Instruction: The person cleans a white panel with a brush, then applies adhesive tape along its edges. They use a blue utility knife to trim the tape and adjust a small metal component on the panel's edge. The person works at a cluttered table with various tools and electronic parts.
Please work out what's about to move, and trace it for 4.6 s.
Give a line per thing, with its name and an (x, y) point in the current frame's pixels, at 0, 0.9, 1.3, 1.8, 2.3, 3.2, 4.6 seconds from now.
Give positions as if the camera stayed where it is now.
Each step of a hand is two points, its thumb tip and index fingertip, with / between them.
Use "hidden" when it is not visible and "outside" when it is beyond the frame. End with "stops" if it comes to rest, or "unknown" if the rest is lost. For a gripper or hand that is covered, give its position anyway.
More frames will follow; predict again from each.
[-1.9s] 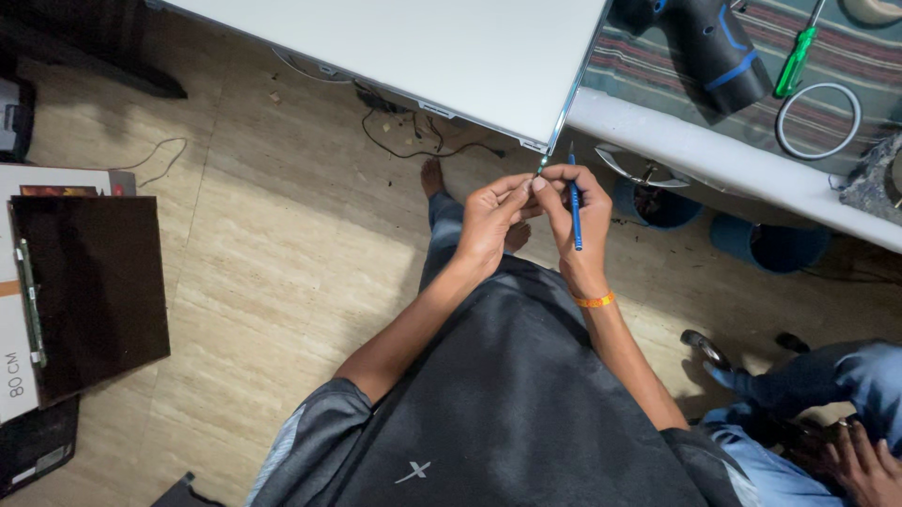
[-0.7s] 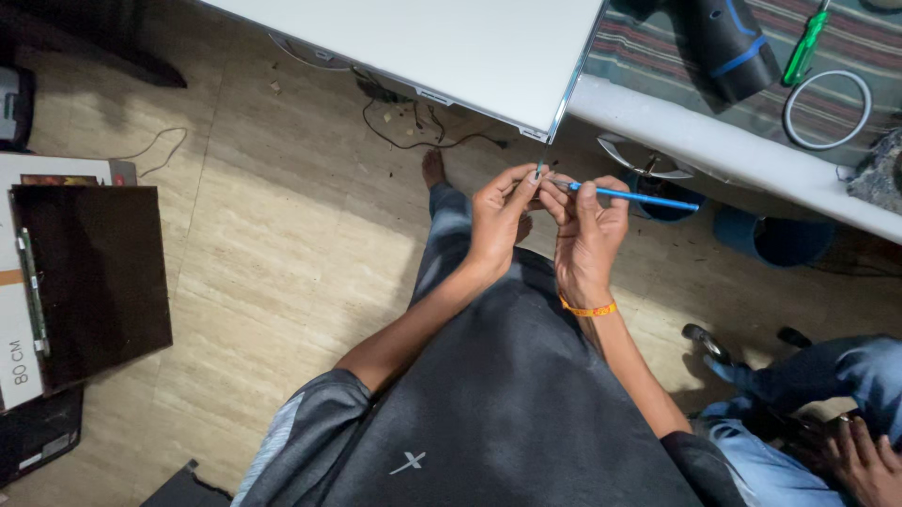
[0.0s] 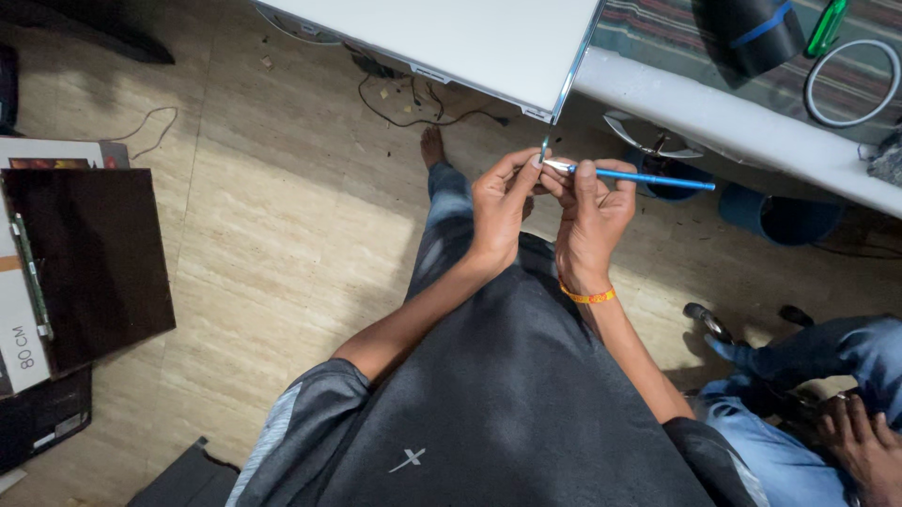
blue-handled utility knife: (631, 176) (647, 197) (636, 201) (647, 195) (644, 189) stops
right hand: (587, 165)/(593, 163) (581, 173)/(601, 173) (575, 173)/(592, 175) (592, 171)/(609, 173) stops

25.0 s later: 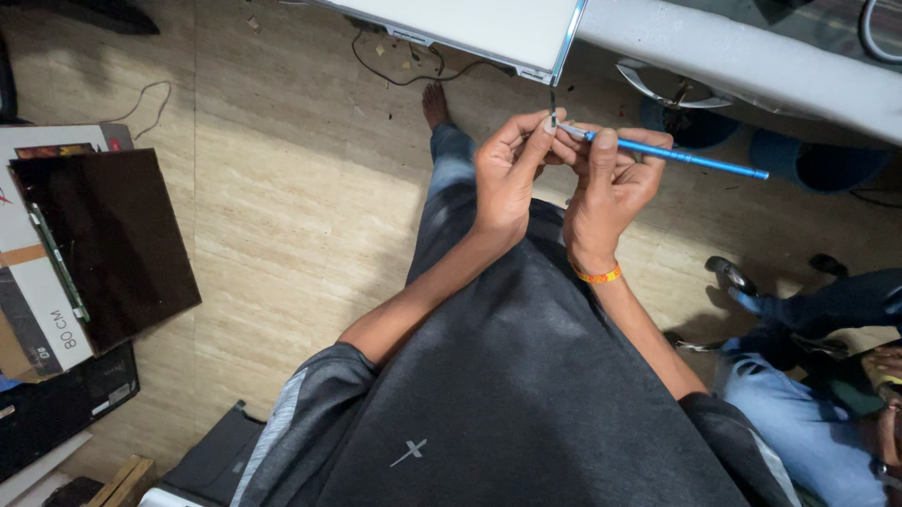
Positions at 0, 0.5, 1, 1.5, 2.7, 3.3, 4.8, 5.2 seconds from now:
blue-handled utility knife: (662, 152) (663, 150) (684, 165) (595, 152) (659, 150) (643, 163) stops
left hand: (546, 127)/(558, 114) (548, 126)/(559, 115) (545, 129)/(554, 114) (544, 129)/(524, 105) (547, 127)/(567, 121) stops
right hand: (608, 132)/(616, 134) (605, 132)/(616, 134) (644, 129)/(645, 122) (557, 123)/(548, 128) (609, 139)/(618, 120) (584, 146)/(601, 138) stops

